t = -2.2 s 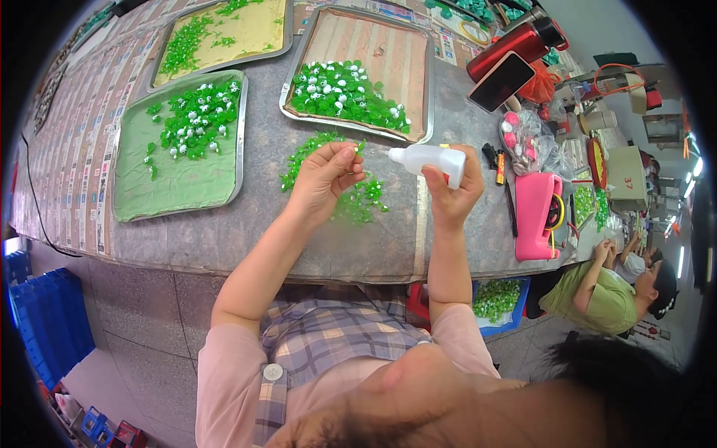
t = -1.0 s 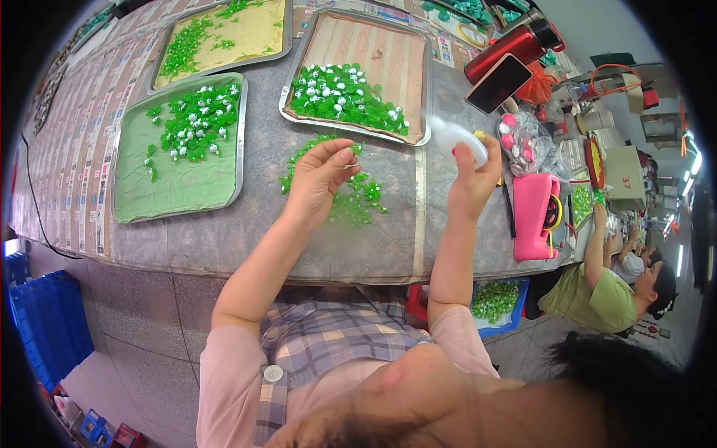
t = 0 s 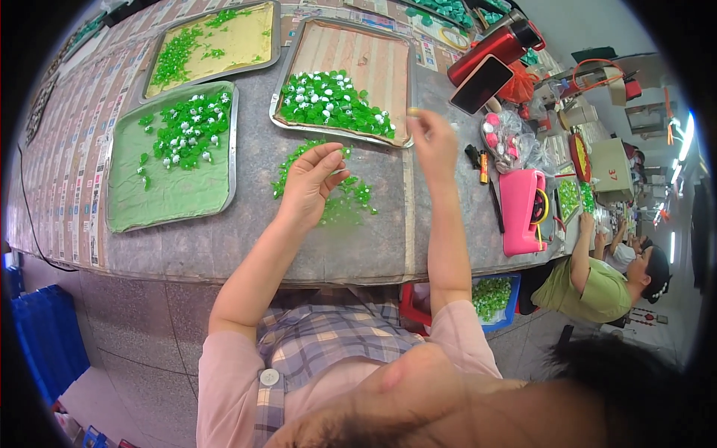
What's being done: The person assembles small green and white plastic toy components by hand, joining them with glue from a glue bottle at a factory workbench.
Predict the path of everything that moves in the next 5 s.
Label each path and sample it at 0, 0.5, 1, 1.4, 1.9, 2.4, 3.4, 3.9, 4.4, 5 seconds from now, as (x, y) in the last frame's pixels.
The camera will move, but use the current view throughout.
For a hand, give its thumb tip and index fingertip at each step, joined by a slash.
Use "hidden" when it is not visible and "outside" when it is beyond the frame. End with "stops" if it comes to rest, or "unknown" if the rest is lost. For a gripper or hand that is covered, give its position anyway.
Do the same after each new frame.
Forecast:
white glue bottle: (445, 134) (442, 135) (442, 135) (442, 135) (442, 135) (442, 135) (451, 137) (414, 161) stops
small green plastic piece: (346, 152) (349, 154) (353, 158) (360, 168) (276, 123) hidden hidden hidden hidden hidden
green and white toy part: hidden (383, 135) (360, 161) (366, 167) (277, 119) hidden hidden hidden hidden hidden
small green plastic piece: hidden hidden hidden hidden hidden (364, 165) (349, 155) stops
left hand: (335, 154)/(338, 148) (338, 156)/(342, 149) (346, 160)/(348, 156) (355, 171)/(354, 166) (286, 133)/(296, 131) (345, 155)/(348, 147) (337, 154)/(343, 152) stops
right hand: (411, 122)/(420, 116) (385, 139)/(384, 131) (365, 165)/(365, 156) (371, 168)/(366, 158) (366, 164)/(365, 155) (371, 166)/(374, 160) (450, 141)/(450, 130) (403, 163)/(423, 153) (411, 160)/(427, 149) (409, 161)/(423, 154)

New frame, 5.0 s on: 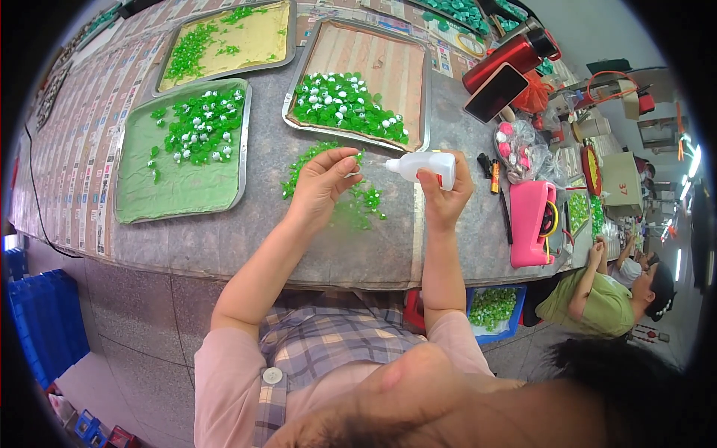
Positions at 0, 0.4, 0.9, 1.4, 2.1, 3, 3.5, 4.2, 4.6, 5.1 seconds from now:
white glue bottle: (426, 168) (461, 138) (456, 151) stops
small green plastic piece: (359, 156) (359, 156) (358, 155) (357, 155) (363, 159) (366, 168) (369, 170) (284, 127) hidden hidden
green and white toy part: hidden hidden hidden (405, 116) (369, 162) (372, 169) (375, 171) (285, 123) hidden hidden
right hand: (419, 167)/(434, 161) (457, 144)/(466, 136) (458, 129)/(476, 118) (406, 121)/(409, 115) (377, 165)/(375, 155) (382, 169)/(378, 166) (385, 169)/(376, 161) (382, 163)/(380, 157) (365, 181)/(371, 173) (447, 147)/(446, 144)

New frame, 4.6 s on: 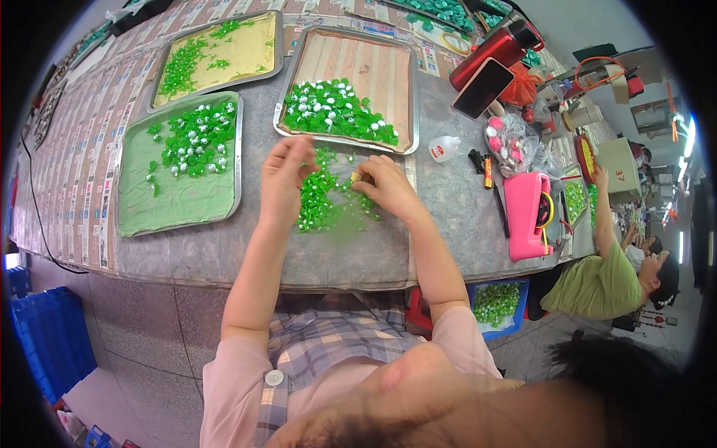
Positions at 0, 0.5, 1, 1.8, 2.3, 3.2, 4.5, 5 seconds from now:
white glue bottle: (444, 149) (444, 149) (453, 142) (412, 169) (417, 167) (440, 151) (444, 146) (444, 146)
small green plastic piece: hidden (355, 168) (349, 159) (350, 161) (350, 161) (348, 159) (353, 163) (366, 181)
green and white toy part: hidden hidden hidden hidden hidden hidden (368, 138) (365, 170)
left hand: (298, 144)/(307, 139) (351, 175)/(354, 169) (336, 159)/(341, 156) (340, 162)/(342, 163) (339, 162)/(341, 167) (338, 162)/(338, 155) (346, 165)/(347, 160) (361, 181)/(361, 176)
right hand: (359, 185)/(364, 177) (436, 145)/(436, 143) (440, 141)/(446, 136) (405, 170)/(424, 162) (412, 166)/(427, 159) (437, 156)/(445, 148) (376, 140)/(368, 129) (375, 172)/(371, 161)

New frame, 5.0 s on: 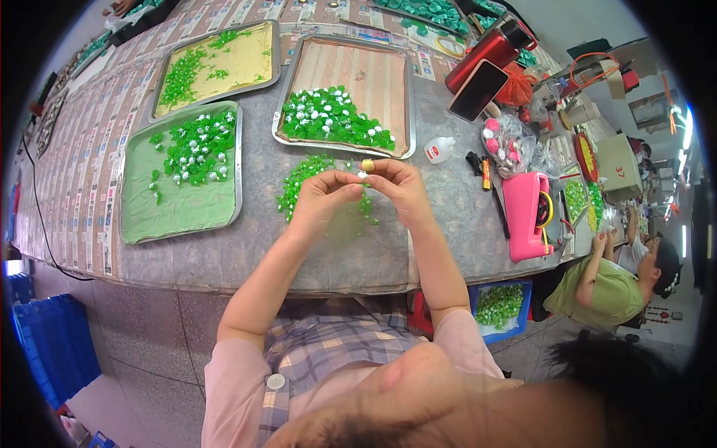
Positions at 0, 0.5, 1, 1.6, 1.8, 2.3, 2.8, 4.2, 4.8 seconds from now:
white glue bottle: (439, 149) (439, 149) (439, 149) (439, 149) (439, 149) (439, 149) hidden (404, 174) (414, 171)
small green plastic piece: (363, 185) (352, 171) (358, 183) (340, 169) hidden hidden hidden hidden hidden
green and white toy part: (362, 175) (359, 173) (363, 182) (344, 166) hidden hidden hidden hidden hidden
left hand: (358, 185)/(358, 180) (345, 172)/(346, 171) (353, 186)/(351, 182) (326, 166)/(327, 163) (249, 144)/(258, 135) (350, 177)/(350, 169) (338, 170)/(340, 167) stops
right hand: (372, 177)/(367, 165) (366, 178)/(365, 165) (369, 186)/(364, 172) (364, 177)/(359, 166) (353, 190)/(355, 179) (363, 177)/(363, 170) (419, 153)/(434, 146) (397, 177)/(414, 166) (409, 173)/(423, 166)

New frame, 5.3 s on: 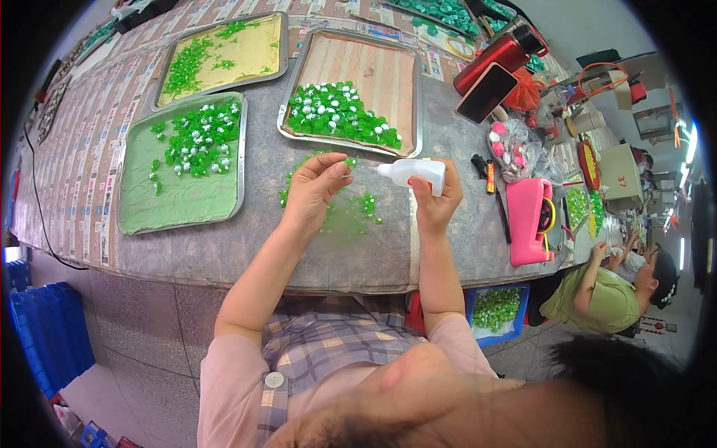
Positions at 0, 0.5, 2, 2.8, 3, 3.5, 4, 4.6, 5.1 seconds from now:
white glue bottle: (417, 174) (459, 140) (451, 157) stops
small green plastic piece: (351, 162) (350, 162) (359, 168) (358, 165) (357, 169) (360, 174) hidden hidden hidden
left hand: (341, 164)/(340, 157) (340, 163)/(340, 156) (348, 167)/(352, 163) (348, 167)/(351, 164) (351, 172)/(351, 169) (357, 180)/(354, 175) (263, 136)/(278, 129) (326, 153)/(332, 147) (338, 163)/(343, 158)
right hand: (413, 174)/(425, 169) (451, 142)/(455, 136) (371, 174)/(370, 164) (373, 172)/(371, 160) (370, 175)/(368, 163) (373, 174)/(363, 165) (364, 163)/(364, 152) (363, 162)/(364, 157) (460, 150)/(478, 145)

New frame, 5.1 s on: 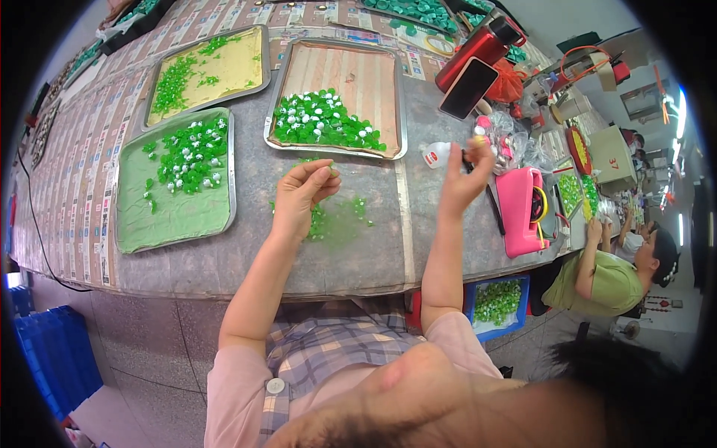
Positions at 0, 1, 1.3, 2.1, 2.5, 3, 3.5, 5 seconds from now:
white glue bottle: (437, 155) (404, 173) (401, 172) (410, 171) (400, 172) (443, 145) stops
small green plastic piece: (333, 166) (338, 169) (337, 170) (336, 166) (336, 168) (334, 165) (332, 162) (346, 178)
green and white toy part: hidden hidden hidden hidden hidden hidden (383, 140) (351, 175)
left hand: (327, 169)/(332, 164) (329, 170)/(333, 165) (329, 169)/(334, 166) (329, 169)/(331, 166) (328, 169)/(329, 163) (325, 167)/(326, 161) (324, 164)/(325, 159) (343, 178)/(342, 177)
right hand: (448, 147)/(465, 141) (396, 175)/(416, 162) (392, 173)/(412, 161) (406, 172)/(420, 164) (399, 172)/(413, 162) (436, 144)/(445, 136) (390, 143)/(395, 138) (357, 177)/(355, 169)

